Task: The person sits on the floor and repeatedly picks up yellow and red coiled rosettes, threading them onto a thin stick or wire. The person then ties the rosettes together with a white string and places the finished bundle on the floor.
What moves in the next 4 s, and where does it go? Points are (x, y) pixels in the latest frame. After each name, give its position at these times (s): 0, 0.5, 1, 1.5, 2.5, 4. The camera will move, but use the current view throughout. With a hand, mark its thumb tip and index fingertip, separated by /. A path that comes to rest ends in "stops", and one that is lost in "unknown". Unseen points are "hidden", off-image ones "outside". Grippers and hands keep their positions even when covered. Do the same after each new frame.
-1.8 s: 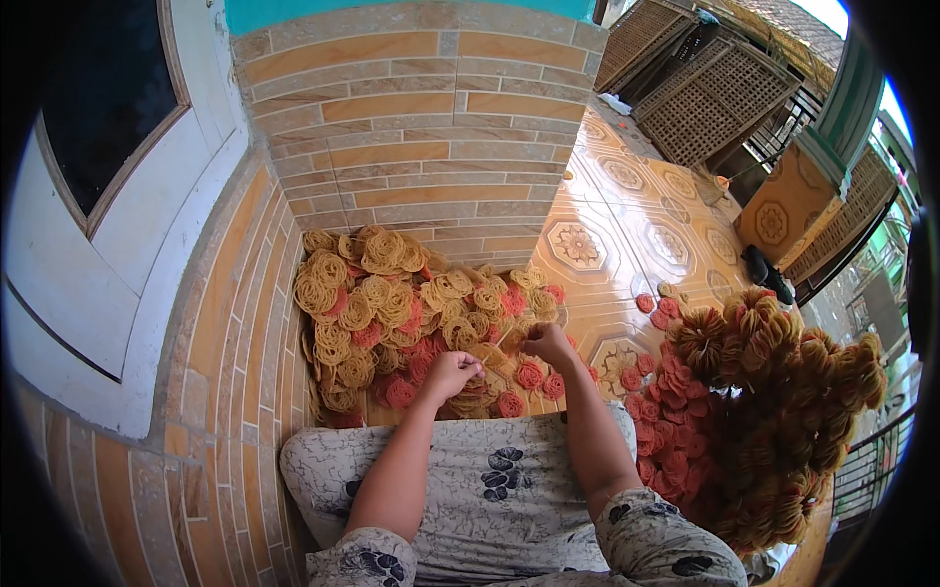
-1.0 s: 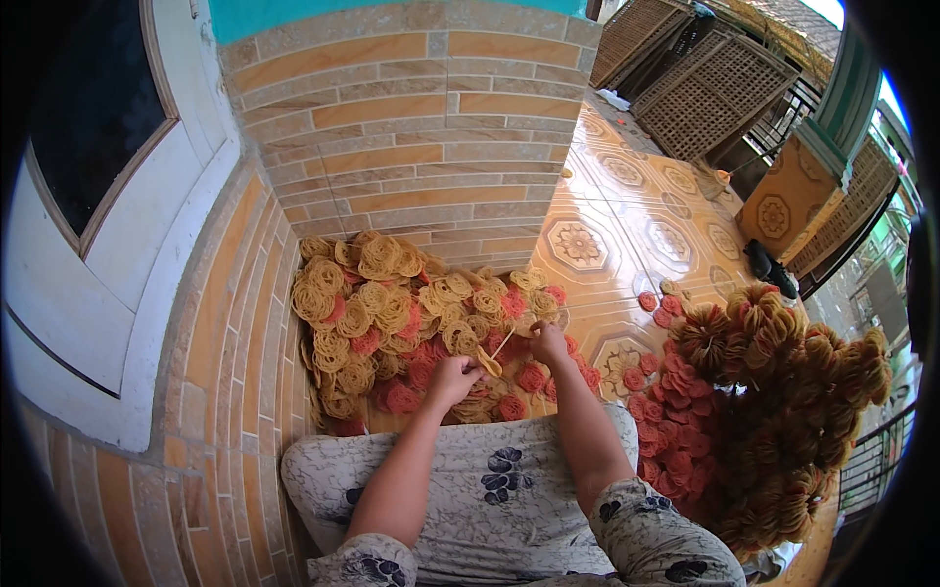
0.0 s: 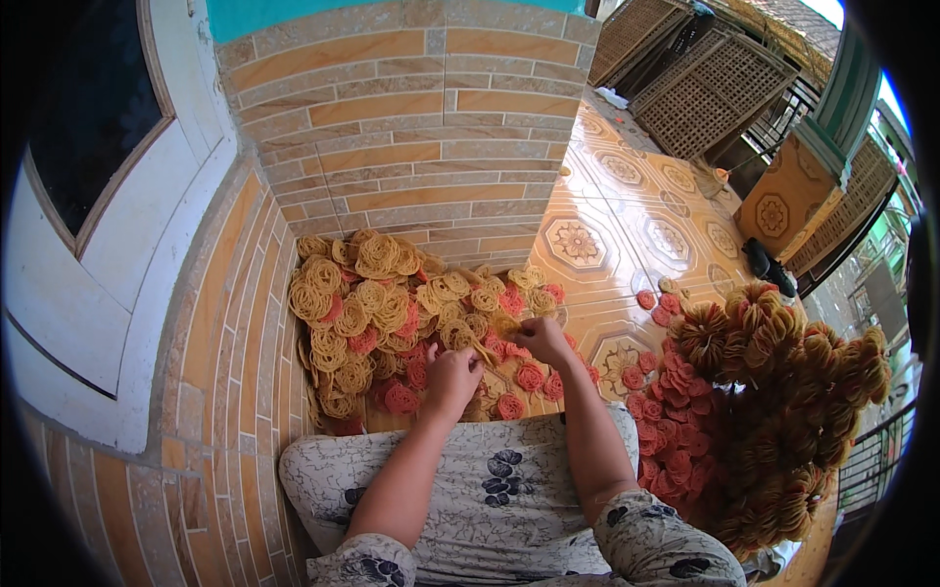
thin threading stick: (491, 346) (501, 349) (489, 340) (474, 320) (474, 321) (495, 339)
yellow coiled rosette: (505, 327) (491, 359) hidden hidden hidden hidden
left hand: (478, 361)/(474, 363) (483, 368)/(478, 370) (472, 358)/(471, 359) (460, 352)/(459, 354) (462, 349)/(461, 351) (473, 365)/(470, 367)
right hand: (510, 344)/(514, 337) (535, 347)/(542, 338) (521, 342)/(519, 334) (500, 298)/(500, 296) (502, 325)/(500, 317) (516, 343)/(526, 333)

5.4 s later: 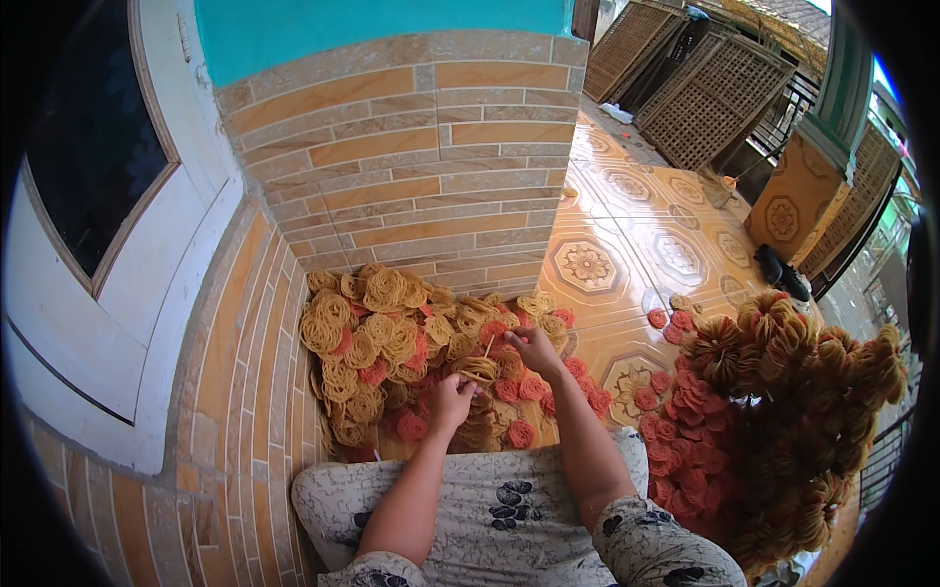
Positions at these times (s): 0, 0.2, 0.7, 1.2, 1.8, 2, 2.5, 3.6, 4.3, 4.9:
thin threading stick: (488, 349) (489, 350) (492, 356) (499, 349) (490, 334) (487, 338) (480, 349) (490, 366) (499, 372) (493, 367)
yellow coiled rosette: hidden hidden hidden hidden hidden hidden hidden (511, 351) (512, 360) (486, 384)
left hand: (472, 382)/(472, 385) (474, 382)/(476, 384) (471, 381)/(474, 384) (478, 384)/(476, 384) (453, 366)/(453, 353) (467, 356)/(468, 346) (475, 382)/(470, 378) (483, 386)/(485, 384) (490, 388)/(492, 386) (484, 391)/(485, 390)
right hand: (506, 334)/(508, 335) (508, 332)/(512, 333) (507, 343)/(506, 342) (517, 325)/(521, 325) (487, 345)/(494, 333) (488, 344)/(492, 333) (480, 336)/(493, 330) (519, 351)/(518, 346) stops

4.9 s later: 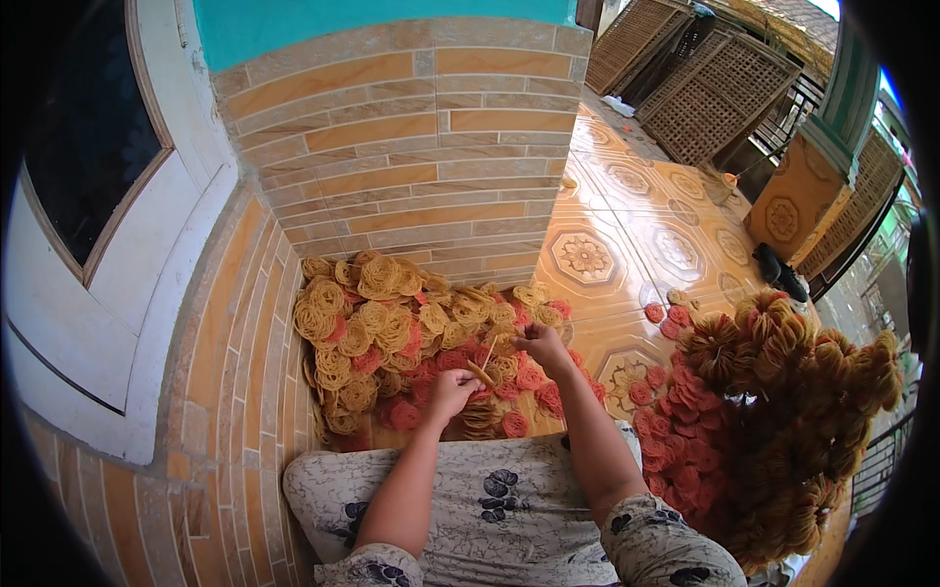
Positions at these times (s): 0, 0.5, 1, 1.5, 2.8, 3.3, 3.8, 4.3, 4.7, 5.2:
thin threading stick: (488, 357) (487, 366) (487, 355) (487, 355) (486, 356) (486, 356) (484, 349) (487, 355) (488, 352) (490, 338)
yellow coiled rosette: hidden hidden hidden hidden (501, 334) (491, 337) (478, 361) hidden hidden hidden
left hand: (478, 381)/(479, 380) (472, 378)/(473, 378) (476, 381)/(477, 379) (476, 379)/(477, 378) (473, 382)/(473, 380) (476, 381)/(475, 381) (472, 379)/(468, 378) (474, 378)/(471, 377) (476, 380)/(472, 378) (461, 359)/(455, 347)
right hand: (511, 339)/(518, 335) (495, 356)/(498, 351) (507, 343)/(512, 349) (508, 364)/(509, 351) (510, 332)/(519, 331) (502, 335)/(509, 335) (503, 348)/(517, 339) (500, 348)/(501, 333) (511, 335)/(508, 326) (487, 346)/(499, 335)

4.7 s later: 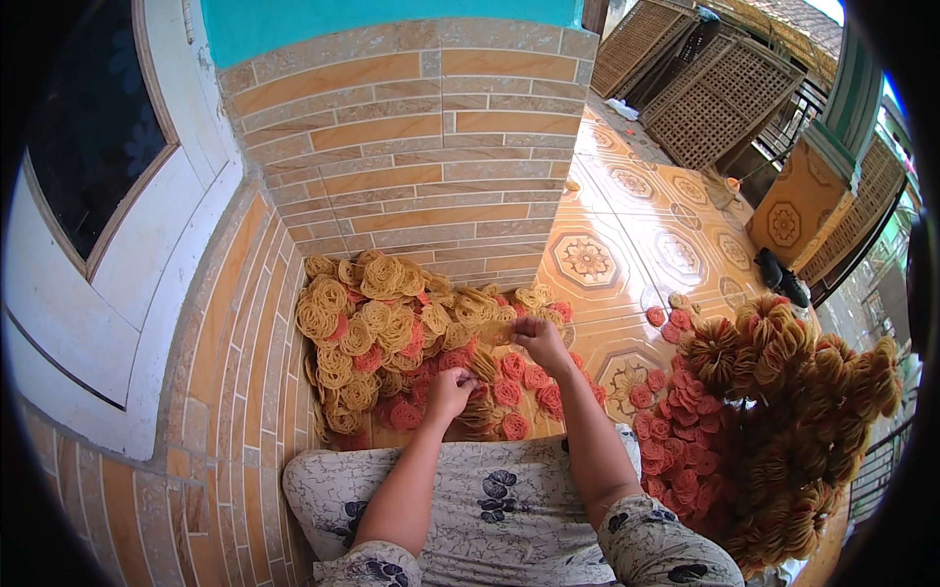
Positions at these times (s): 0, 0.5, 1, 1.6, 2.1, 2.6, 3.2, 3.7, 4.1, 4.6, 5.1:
thin threading stick: (489, 354) (492, 339) (457, 349) (457, 363) (474, 363) (480, 367) (486, 367) (496, 338) (583, 307) (572, 317) (578, 277)
white string of threaded rosettes: (479, 409) (473, 400) (465, 407) (463, 412) (470, 416) (472, 415) (475, 417) (478, 407) (519, 356) (520, 356) (549, 335)
yellow coiled rosette: hidden hidden (470, 313) (459, 342) (467, 374) hidden hidden hidden hidden hidden hidden
red coiled rosette: hidden hidden hidden hidden (489, 366) (480, 349) (490, 349) (489, 356) (561, 321) (559, 323) (563, 288)
left hand: (477, 381)/(473, 379) (462, 360)/(457, 347) (460, 365)/(462, 370) (457, 373)/(458, 379) (472, 383)/(472, 389) (478, 385)/(478, 389) (480, 386)/(479, 392) (480, 366)/(476, 364) (495, 500)/(492, 498) (454, 429)/(447, 432) (411, 424)/(404, 429)
right hand: (513, 337)/(509, 328) (489, 347)/(501, 337) (472, 327)/(469, 306) (473, 341)/(475, 339) (487, 363)/(497, 347) (488, 348)/(494, 340) (495, 357)/(501, 346) (497, 343)/(499, 326) (579, 303)/(587, 298) (571, 315)/(574, 313) (576, 274)/(575, 271)

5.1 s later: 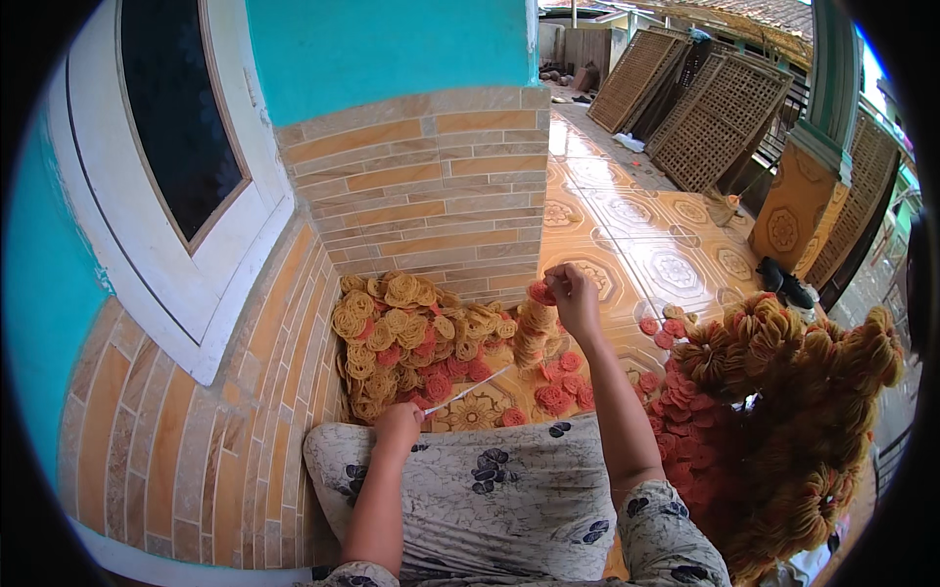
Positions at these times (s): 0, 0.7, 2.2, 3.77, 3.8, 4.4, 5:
thin threading stick: (554, 282) (505, 370) stops
white string of threaded rosettes: (533, 332) (497, 403) (487, 417) stops
left hand: (421, 410)/(416, 415) (509, 406)/(500, 401) (496, 390)/(497, 390) stops
right hand: (551, 279)/(551, 278) (510, 354)/(511, 354) (538, 335)/(538, 324) (528, 329)/(532, 321) (528, 329)/(532, 321) (524, 330)/(524, 325) (525, 331)/(523, 334)

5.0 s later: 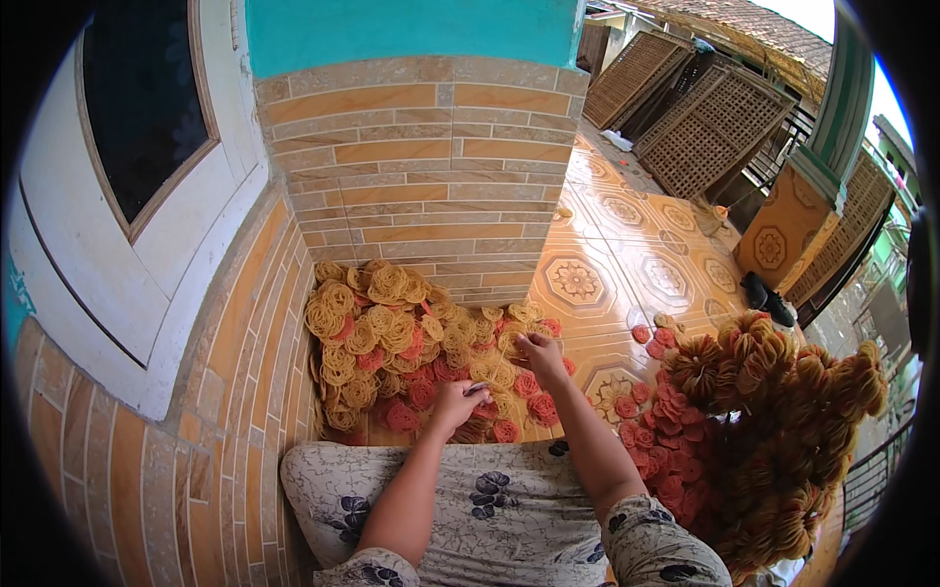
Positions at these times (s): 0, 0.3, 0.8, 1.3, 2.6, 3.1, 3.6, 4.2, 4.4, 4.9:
thin threading stick: (492, 371) (490, 370) (484, 366) (487, 366) (474, 366) (471, 362) (447, 345) (476, 361) stops
yellow coiled rosette: (510, 345) (501, 347) (478, 383) hidden hidden hidden hidden hidden hidden hidden
left hand: (486, 393)/(484, 395) (486, 390)/(485, 393) (471, 392)/(468, 392) (477, 390)/(477, 392) (461, 382)/(461, 384) (462, 390)/(461, 391) (442, 380)/(443, 379) (465, 385)/(463, 385) stops
right hand: (519, 335)/(516, 337) (505, 339)/(508, 336) (500, 371)/(506, 366) (501, 352)/(501, 349) (494, 375)/(497, 365) (496, 345)/(499, 349) (459, 360)/(453, 339) (501, 331)/(495, 340) (510, 332)/(502, 339) (500, 335)/(493, 331)

